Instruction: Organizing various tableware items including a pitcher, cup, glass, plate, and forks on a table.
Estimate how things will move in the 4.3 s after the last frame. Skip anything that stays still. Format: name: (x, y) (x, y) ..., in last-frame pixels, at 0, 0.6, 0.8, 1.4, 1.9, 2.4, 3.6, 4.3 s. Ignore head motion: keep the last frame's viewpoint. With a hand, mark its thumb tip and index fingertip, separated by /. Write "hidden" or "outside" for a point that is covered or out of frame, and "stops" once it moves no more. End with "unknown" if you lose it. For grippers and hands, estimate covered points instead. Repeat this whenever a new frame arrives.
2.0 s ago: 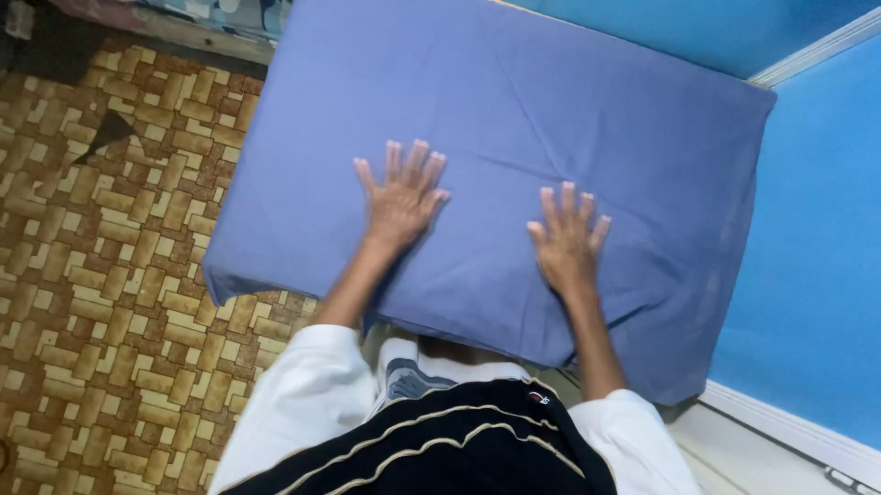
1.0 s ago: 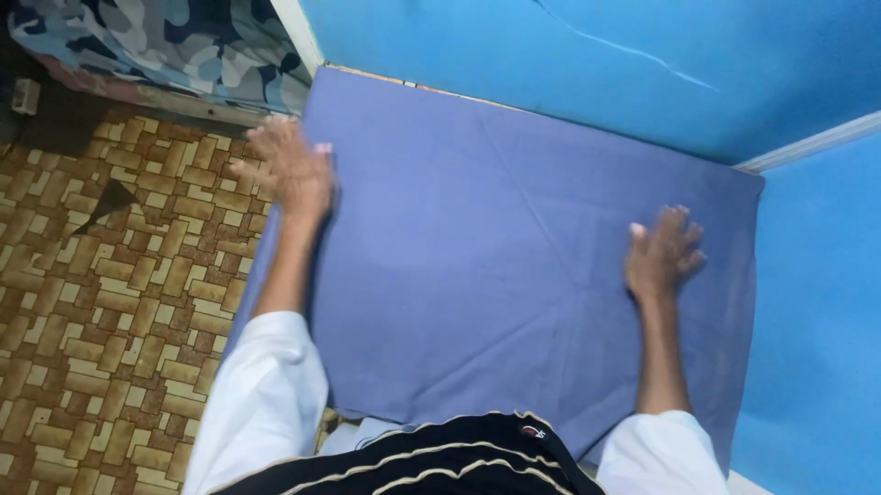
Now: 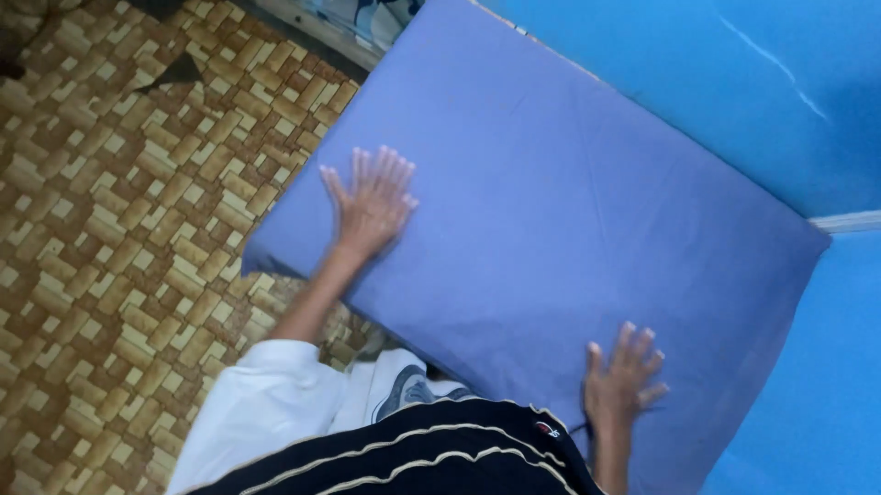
left hand: (413, 196)/(402, 153) (446, 294)/(440, 250) (295, 216)/(270, 184) (352, 210)/(351, 174) (470, 253)/(476, 217) (485, 162)/(484, 119) (214, 220)/(184, 187) outside
right hand: (597, 343)/(636, 324) (593, 385)/(629, 363) (647, 414)/(690, 418) (591, 351)/(622, 332) (477, 268)/(497, 238) (556, 217)/(581, 188) unknown

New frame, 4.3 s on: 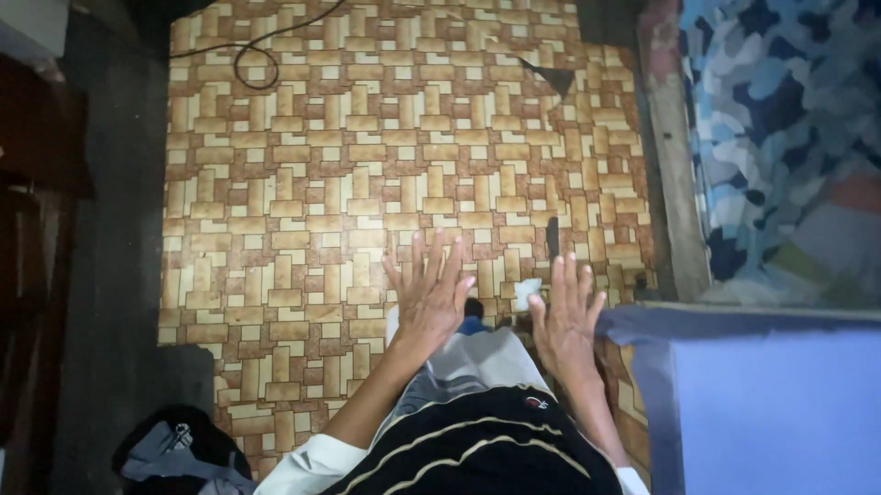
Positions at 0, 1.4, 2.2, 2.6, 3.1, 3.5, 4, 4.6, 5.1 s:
left hand: (471, 278)/(460, 239) outside outside outside outside outside outside outside outside
right hand: (535, 296)/(559, 259) outside outside outside outside outside outside outside outside

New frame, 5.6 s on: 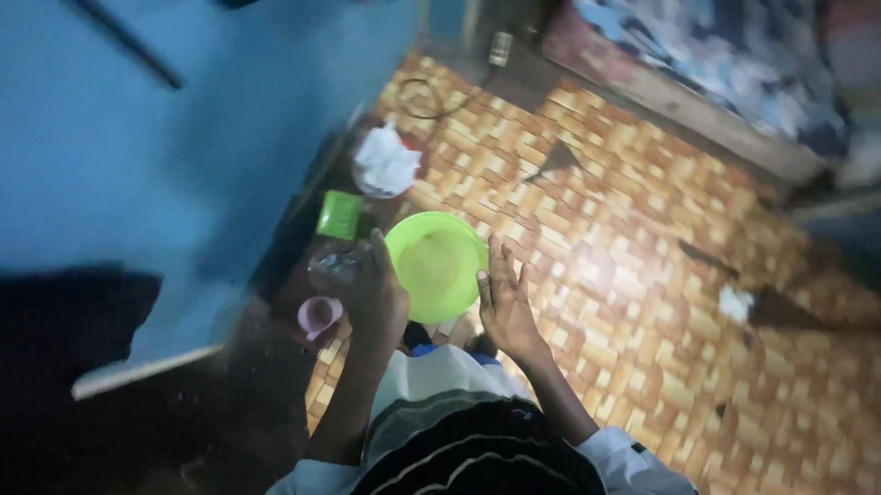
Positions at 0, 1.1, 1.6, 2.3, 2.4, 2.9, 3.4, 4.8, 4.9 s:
green plastic pitcher: (435, 265) outside outside outside outside outside outside outside outside
left hand: (383, 271)/(375, 229) outside outside outside outside outside outside outside outside
right hand: (480, 273)/(493, 236) outside outside outside outside outside outside outside outside

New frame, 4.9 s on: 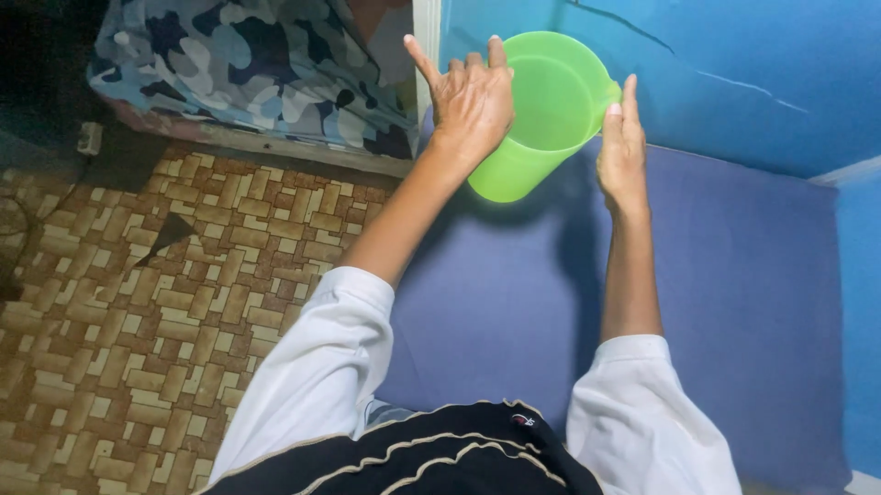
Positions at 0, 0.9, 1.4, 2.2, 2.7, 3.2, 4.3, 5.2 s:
left hand: (490, 84)/(490, 38) (462, 288)/(439, 237) (303, 440)/(252, 409) outside outside outside outside outside
right hand: (617, 106)/(635, 79) (488, 315)/(516, 263) (304, 464)/(315, 392) outside outside outside outside outside

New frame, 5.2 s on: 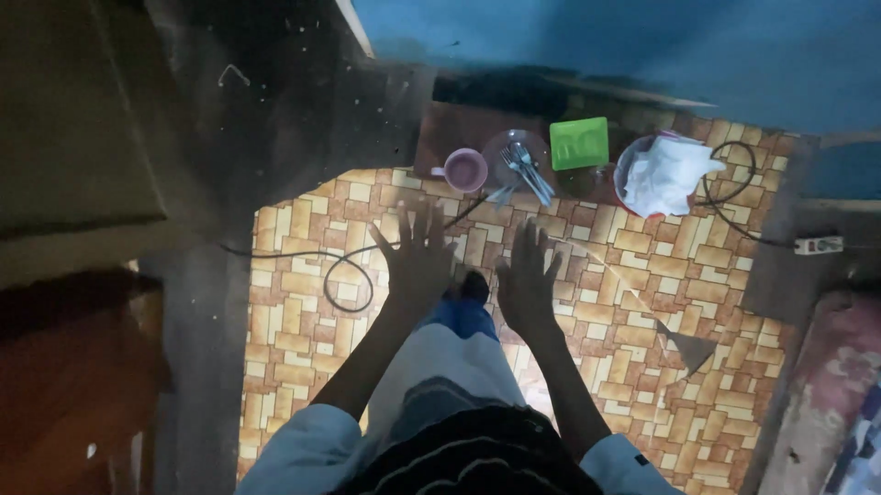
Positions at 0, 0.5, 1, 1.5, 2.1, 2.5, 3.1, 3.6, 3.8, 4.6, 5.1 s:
pink plastic cup with handle: (464, 170) (464, 170) (464, 170) (469, 179) (512, 230) (590, 312) outside outside outside outside outside
left hand: (454, 242)/(440, 203) (476, 206)/(456, 165) (476, 202)/(460, 162) (474, 200)/(454, 163) (520, 266)/(490, 207) (574, 356)/(595, 287) outside outside outside outside outside
right hand: (500, 257)/(518, 224) (484, 209)/(501, 188) (482, 199)/(492, 178) (484, 199)/(484, 179) (509, 276)/(522, 250) (584, 369)/(607, 338) outside outside outside outside outside

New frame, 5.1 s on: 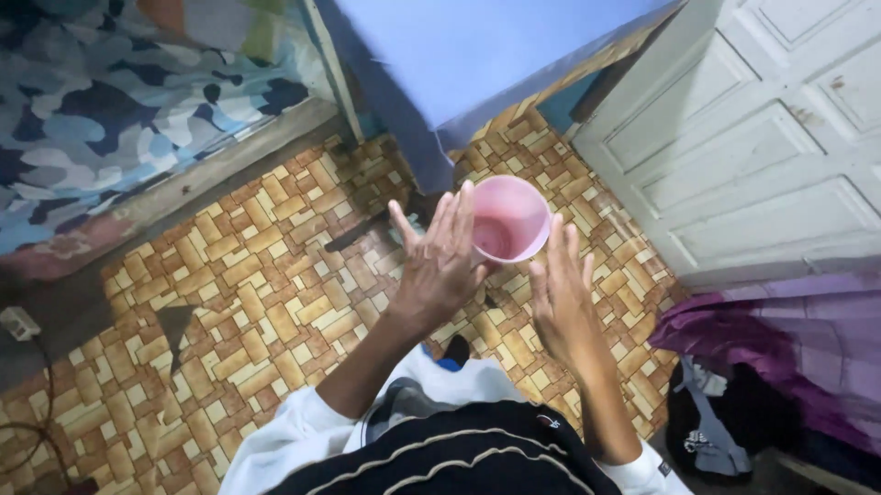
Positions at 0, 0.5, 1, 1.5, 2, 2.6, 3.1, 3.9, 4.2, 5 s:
pink plastic cup with handle: (505, 220) (510, 63) outside outside outside outside outside outside outside hidden
left hand: (494, 266)/(467, 185) (492, 121)/(471, 22) (440, 23)/outside outside outside outside outside (419, 51)/(369, 31) (416, 155)/(363, 156) (422, 411)/(384, 465)
right hand: (534, 257)/(555, 213) (548, 91)/(560, 51) outside outside outside outside outside (440, 26)/outside (434, 130)/(398, 101) (415, 358)/(364, 354)

